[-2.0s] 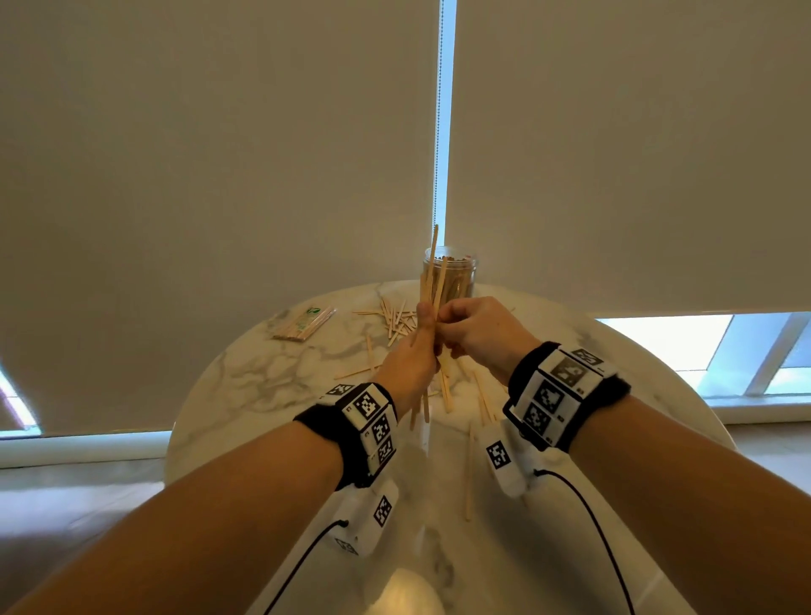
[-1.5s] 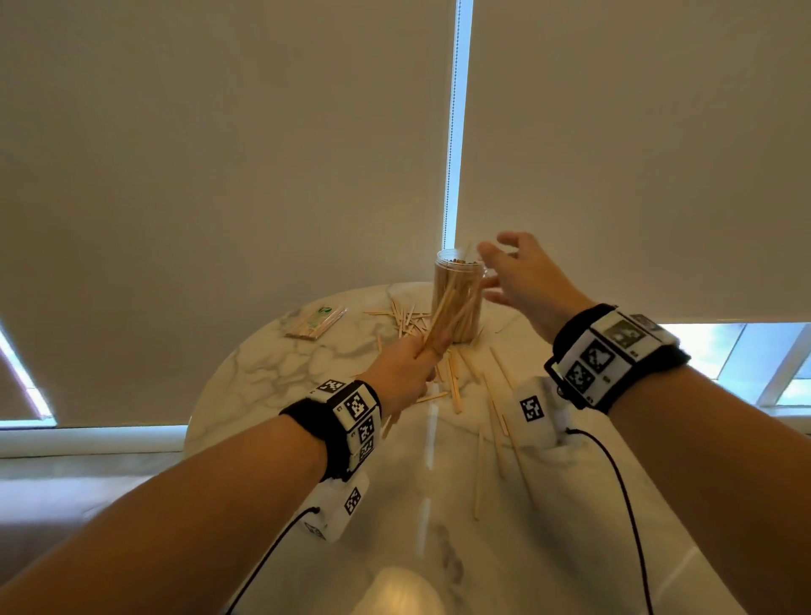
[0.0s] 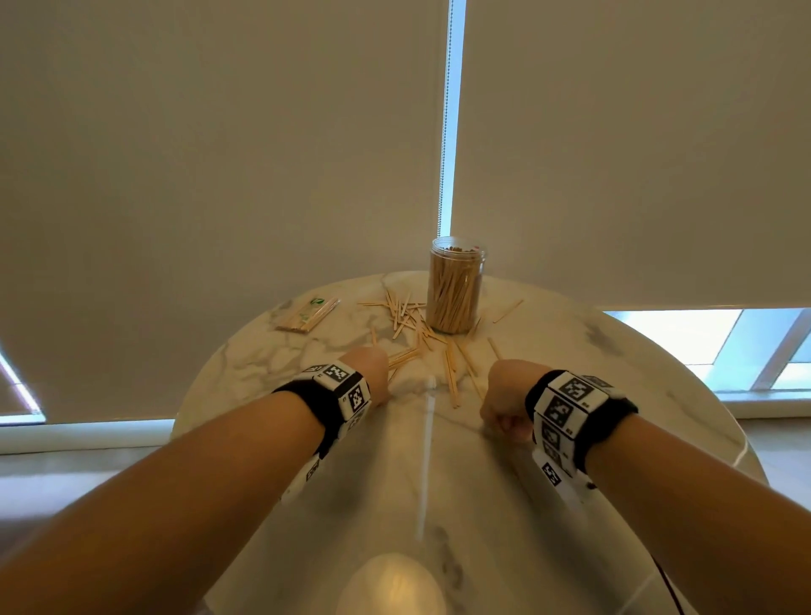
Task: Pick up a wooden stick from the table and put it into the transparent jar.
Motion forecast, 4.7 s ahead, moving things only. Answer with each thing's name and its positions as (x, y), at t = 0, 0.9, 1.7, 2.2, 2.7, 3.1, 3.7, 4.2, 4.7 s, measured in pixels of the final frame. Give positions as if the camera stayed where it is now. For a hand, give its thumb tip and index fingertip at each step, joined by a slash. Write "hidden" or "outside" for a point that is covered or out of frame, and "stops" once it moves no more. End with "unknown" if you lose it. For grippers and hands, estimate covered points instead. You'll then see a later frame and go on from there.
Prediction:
bundle of wooden sticks: (399, 360) (412, 350) (431, 390) (395, 329) (405, 291) (417, 318) (418, 312) (468, 230) (451, 255)
left hand: (384, 389)/(373, 383) (425, 355)/(432, 356) (474, 350)/(473, 376) (392, 274)/(398, 284) (420, 285)/(433, 292) (364, 238)/(385, 260) (412, 274)/(414, 305) (460, 261)/(426, 240) (468, 272)/(437, 244)
right hand: (491, 415)/(502, 419) (469, 369)/(473, 380) (439, 309)/(433, 337) (418, 373)/(427, 364) (417, 339)/(424, 359) (436, 347)/(455, 372) (422, 304)/(434, 320) (474, 214)/(488, 217) (448, 248)/(447, 252)

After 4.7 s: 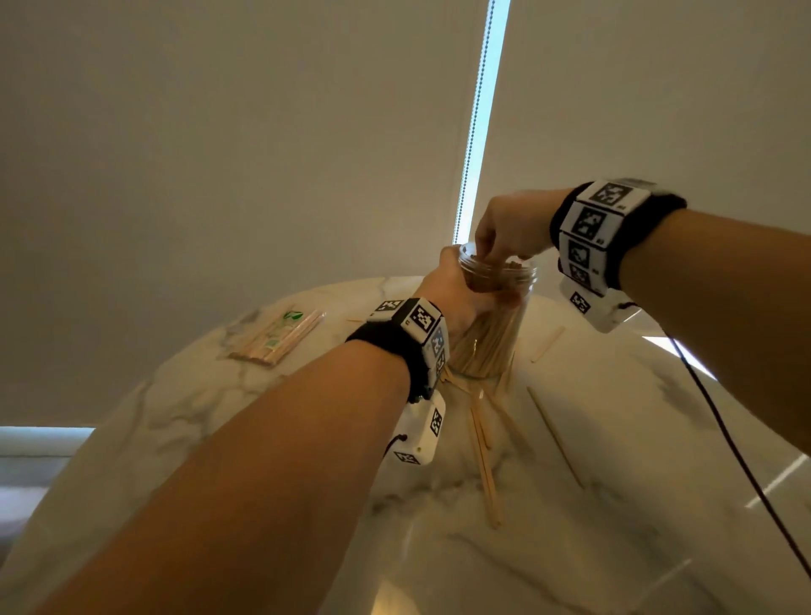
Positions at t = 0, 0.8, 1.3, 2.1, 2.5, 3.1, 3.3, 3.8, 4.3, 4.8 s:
bundle of wooden sticks: hidden hidden (414, 346) (423, 363) (425, 354) (409, 376) (410, 384) (408, 391) (407, 399) (365, 408)
left hand: (516, 298)/(467, 252) (517, 303)/(465, 251) (476, 265)/(422, 254) (440, 346)/(411, 339) (414, 373)/(398, 371) (429, 383)/(395, 378) (472, 428)/(399, 389) (447, 420)/(431, 415) (397, 408)/(388, 414) (394, 382)/(388, 412)
right hand: (485, 259)/(483, 264) (485, 257)/(487, 259) (570, 285)/(567, 297) (485, 378)/(506, 374) (528, 384)/(534, 380) (536, 433)/(549, 427) (509, 419)/(545, 437) (564, 454)/(570, 446) (578, 478)/(574, 472) (575, 510)/(586, 526)

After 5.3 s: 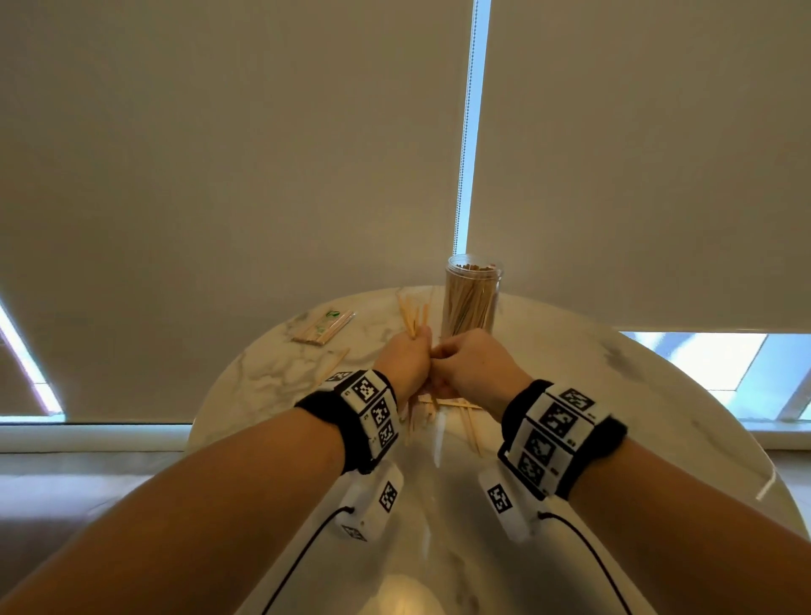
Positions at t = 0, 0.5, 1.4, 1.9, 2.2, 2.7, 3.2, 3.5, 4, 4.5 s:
bundle of wooden sticks: (414, 340) (331, 323) (367, 362) (405, 374) (395, 380) (373, 356) (387, 354) (387, 335) (416, 388) (396, 365)
left hand: (423, 323)/(437, 349) (342, 353)/(325, 346) (388, 380)/(362, 382) (398, 405)/(388, 397) (385, 418)/(373, 412) (384, 377)/(379, 395) (402, 346)/(408, 348) (398, 353)/(403, 366) (427, 410)/(401, 410) (380, 387)/(373, 395)
right hand: (426, 366)/(424, 373) (421, 342)/(423, 341) (413, 366)/(444, 372) (424, 381)/(441, 372) (436, 381)/(445, 379) (429, 385)/(447, 384) (426, 372)/(427, 383) (422, 371)/(420, 380) (448, 426)/(486, 417) (487, 414)/(489, 414)

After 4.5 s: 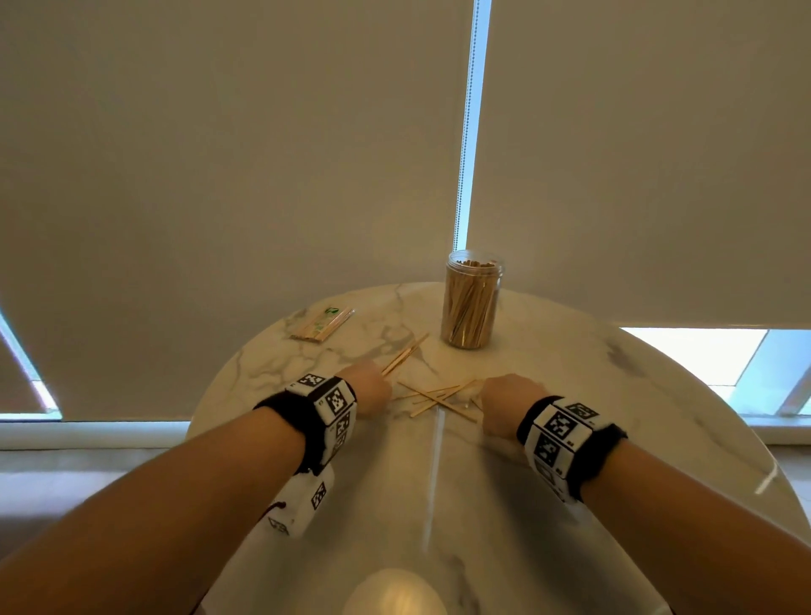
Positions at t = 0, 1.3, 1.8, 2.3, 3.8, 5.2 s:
bundle of wooden sticks: (395, 363) (436, 359) (434, 318) (458, 318) (462, 297) (512, 259)
left hand: (379, 385)/(372, 393) (440, 383)/(430, 394) (449, 308)/(452, 309) (491, 304)/(483, 319) (435, 246)/(466, 259) (465, 282)/(434, 266)
right hand: (487, 412)/(489, 411) (499, 371)/(498, 373) (450, 294)/(452, 297) (455, 242)/(443, 269) (462, 319)/(472, 326) (529, 240)/(544, 283)

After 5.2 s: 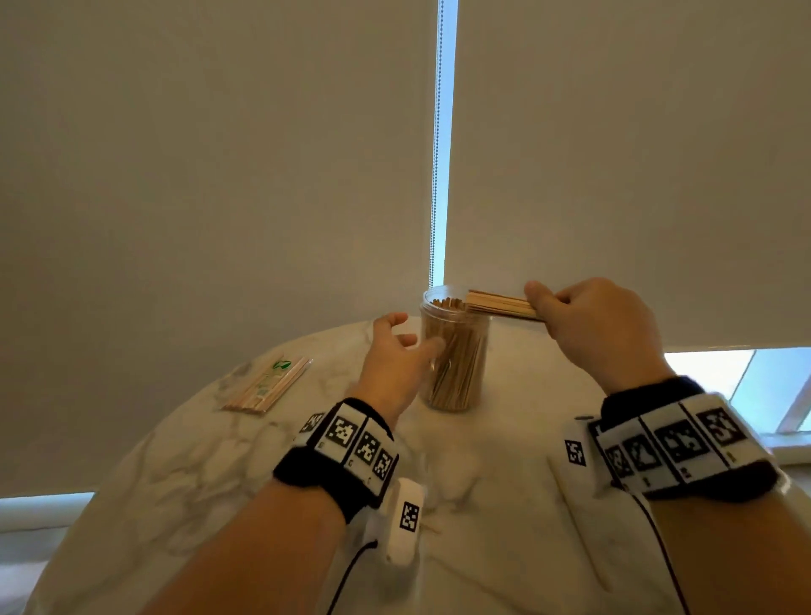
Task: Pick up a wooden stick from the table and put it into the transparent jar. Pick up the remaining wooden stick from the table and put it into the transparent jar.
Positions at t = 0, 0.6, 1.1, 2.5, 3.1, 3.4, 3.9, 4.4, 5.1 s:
bundle of wooden sticks: (507, 306) (454, 314) (455, 316) hidden hidden hidden hidden hidden hidden
single wooden stick: (578, 522) (578, 522) (578, 522) hidden hidden (509, 458) (475, 391) (469, 270) hidden
single wooden stick: hidden hidden (421, 523) (410, 488) (438, 471) (454, 462) (469, 403) (465, 276) hidden
left hand: (446, 334)/(406, 312) (487, 338)/(430, 289) (488, 338)/(431, 289) (387, 511)/(372, 498) (414, 478)/(420, 492) (466, 462)/(474, 474) (473, 405)/(493, 434) (462, 347)/(398, 302) (481, 342)/(431, 289)
right hand: (529, 280)/(552, 337) (443, 298)/(455, 300) (441, 298)/(441, 297) (557, 536)/(580, 528) (604, 537)/(629, 540) (520, 480)/(526, 489) (485, 381)/(479, 363) (479, 234)/(472, 233) (421, 299)/(454, 311)

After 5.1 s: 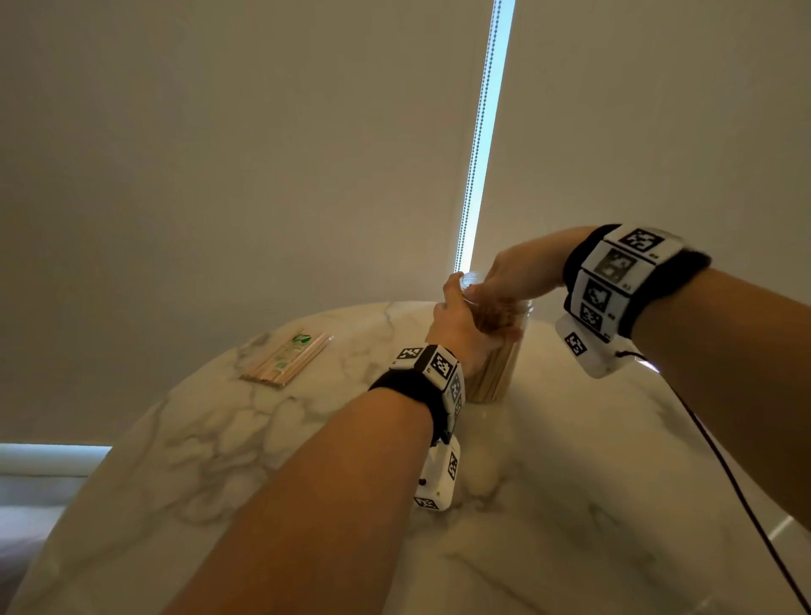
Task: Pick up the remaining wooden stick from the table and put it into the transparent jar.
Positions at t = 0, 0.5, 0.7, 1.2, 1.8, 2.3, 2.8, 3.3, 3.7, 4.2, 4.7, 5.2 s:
clear plastic stick packet: (286, 358) (286, 358) (318, 345) (338, 383) (411, 317) (421, 314) (421, 308) (388, 309) (413, 284) (413, 273) (360, 265) (397, 396)
bundle of packaged wooden sticks: hidden hidden hidden hidden (411, 316) (420, 316) (421, 311) (390, 310) (416, 290) (458, 347) (484, 359) (522, 339)
left hand: (520, 334)/(468, 273) (446, 327)/(401, 306) (332, 364)/(303, 356) (335, 377)/(330, 377) (427, 276)/(381, 285) (452, 291)/(446, 294) (440, 276)/(435, 278) (398, 278)/(397, 274) (426, 250)/(422, 247) (430, 253)/(426, 247) (363, 237)/(368, 227) (407, 341)/(387, 356)
right hand: (462, 282)/(492, 298) (465, 289)/(476, 298) (448, 292)/(451, 298) (391, 394)/(385, 360) (449, 332)/(438, 330) (475, 315)/(472, 317) (484, 288)/(490, 295) (465, 340)/(454, 347) (503, 335)/(469, 360) (473, 358)/(450, 394) (504, 373)/(513, 408) (540, 354)/(540, 389)

